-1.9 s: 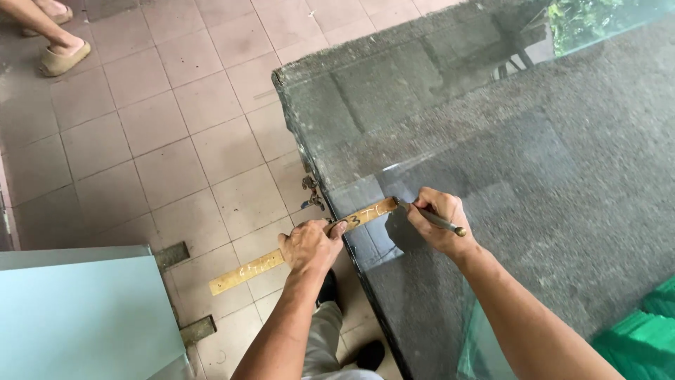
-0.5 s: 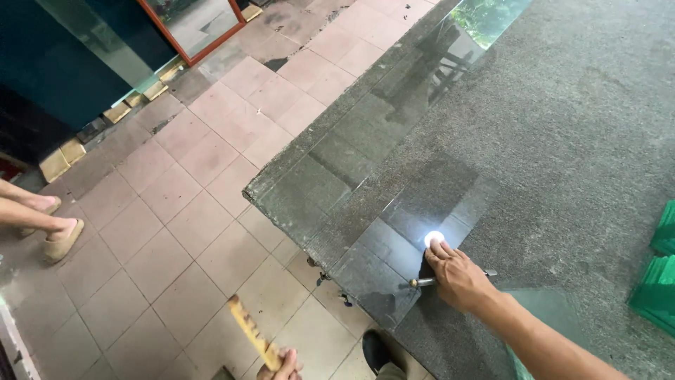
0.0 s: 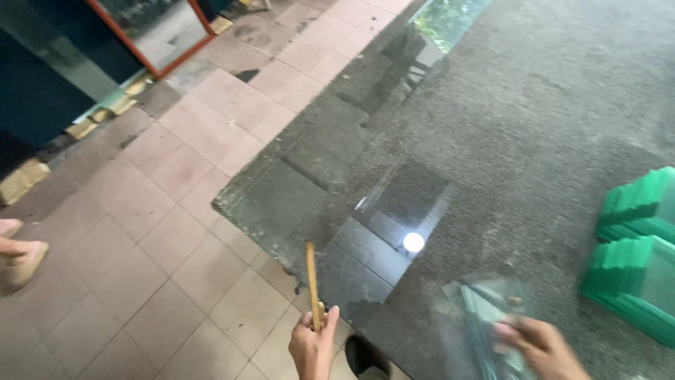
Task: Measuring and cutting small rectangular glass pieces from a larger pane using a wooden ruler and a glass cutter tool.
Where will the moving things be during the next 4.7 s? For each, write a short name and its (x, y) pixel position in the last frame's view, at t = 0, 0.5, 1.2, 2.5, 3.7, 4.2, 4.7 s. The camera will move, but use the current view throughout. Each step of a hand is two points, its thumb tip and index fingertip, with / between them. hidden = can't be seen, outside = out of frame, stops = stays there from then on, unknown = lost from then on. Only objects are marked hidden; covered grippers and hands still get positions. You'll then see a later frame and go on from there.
wooden ruler: (317, 320) (290, 312) (267, 333) (277, 344) (277, 358) (330, 351) (291, 353)
metal glass cutter: (519, 322) (498, 293) (397, 273) (371, 263) (407, 279) (419, 325) (521, 285)
clear glass pane: (384, 241) (384, 241) (384, 241) (384, 241) (347, 291) (366, 268) (366, 268)
small rectangular glass piece: hidden hidden hidden hidden hidden (393, 349) (489, 320)
left hand: (336, 309)/(327, 320) (309, 300)/(299, 311) (293, 298)/(283, 317) (306, 310)/(298, 323) (296, 347)/(295, 343) (351, 344)/(347, 345) (290, 341)/(293, 353)
right hand: (498, 329)/(495, 331) (482, 296)/(495, 299) (376, 271)/(375, 266) (349, 264)/(358, 263) (414, 277)/(391, 247) (412, 337)/(411, 337) (497, 299)/(512, 291)

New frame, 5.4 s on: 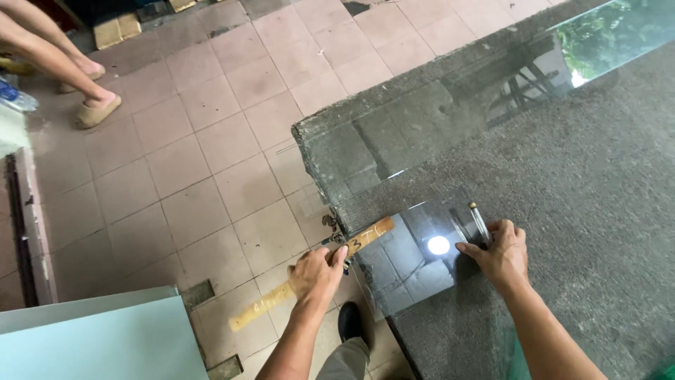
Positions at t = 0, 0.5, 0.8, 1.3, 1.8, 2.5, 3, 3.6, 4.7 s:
wooden ruler: (313, 272) (310, 262) (311, 261) (308, 263) (325, 293) (348, 307) (304, 308) (353, 312) (312, 266)
metal glass cutter: (483, 229) (481, 230) (443, 229) (434, 236) (455, 265) (490, 281) (452, 295) outside (432, 240)
clear glass pane: (420, 254) (419, 254) (419, 254) (419, 254) (419, 254) (419, 254) (406, 256) (400, 271) (394, 265)
small rectangular glass piece: hidden hidden hidden hidden hidden hidden (345, 287) (538, 370) hidden
left hand: (343, 249)/(330, 262) (347, 242)/(333, 254) (348, 243)/(331, 255) (347, 242)/(330, 255) (364, 274)/(349, 282) (377, 296)/(354, 301) (320, 303)/(319, 307) (374, 302)/(364, 311) (347, 245)/(332, 254)
right hand: (458, 246)/(490, 229) (459, 215)/(454, 232) (414, 223)/(415, 223) (410, 228)/(419, 230) (431, 261)/(441, 264) (479, 296)/(469, 276) (443, 311)/(433, 269) outside (413, 258)/(439, 246)

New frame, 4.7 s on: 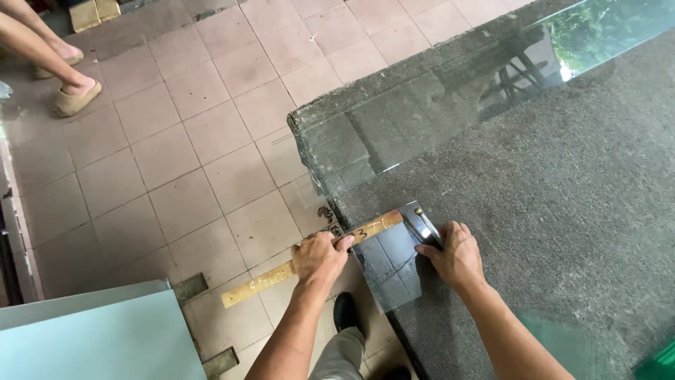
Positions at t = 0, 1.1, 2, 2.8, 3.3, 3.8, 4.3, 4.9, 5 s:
wooden ruler: (314, 259) (316, 258) (324, 292) (355, 275) (317, 273) (359, 276) (406, 284) (460, 342) (455, 324)
metal glass cutter: (433, 231) (443, 227) (457, 266) (529, 233) (574, 217) stops
clear glass pane: (399, 256) (400, 256) (400, 256) (400, 256) (379, 292) (423, 297) (453, 306) (527, 372) hidden
left hand: (350, 237)/(335, 245) (351, 240)/(335, 251) (363, 275)/(351, 285) (383, 273)/(365, 275) (345, 281)/(347, 283) (397, 295)/(399, 300) (451, 318)/(446, 317) (517, 372)/(490, 364) (506, 354)/(478, 344)
right hand: (417, 249)/(443, 237) (417, 221)/(424, 226) (433, 259)/(444, 262) (521, 241)/(531, 245) (449, 308)/(449, 336) outside outside outside outside

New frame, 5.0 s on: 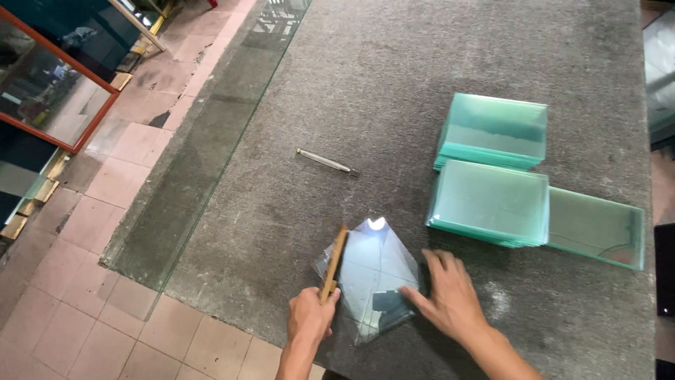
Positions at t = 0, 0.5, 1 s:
wooden ruler: (325, 298) (267, 278) (272, 276)
loose pile of glass pieces: (369, 278) (357, 287) (366, 295)
left hand: (337, 294)/(326, 302) (307, 276)/(275, 270) (358, 297)/(350, 305)
right hand: (408, 291)/(428, 254) (360, 282)/(397, 264) (360, 288)/(399, 270)

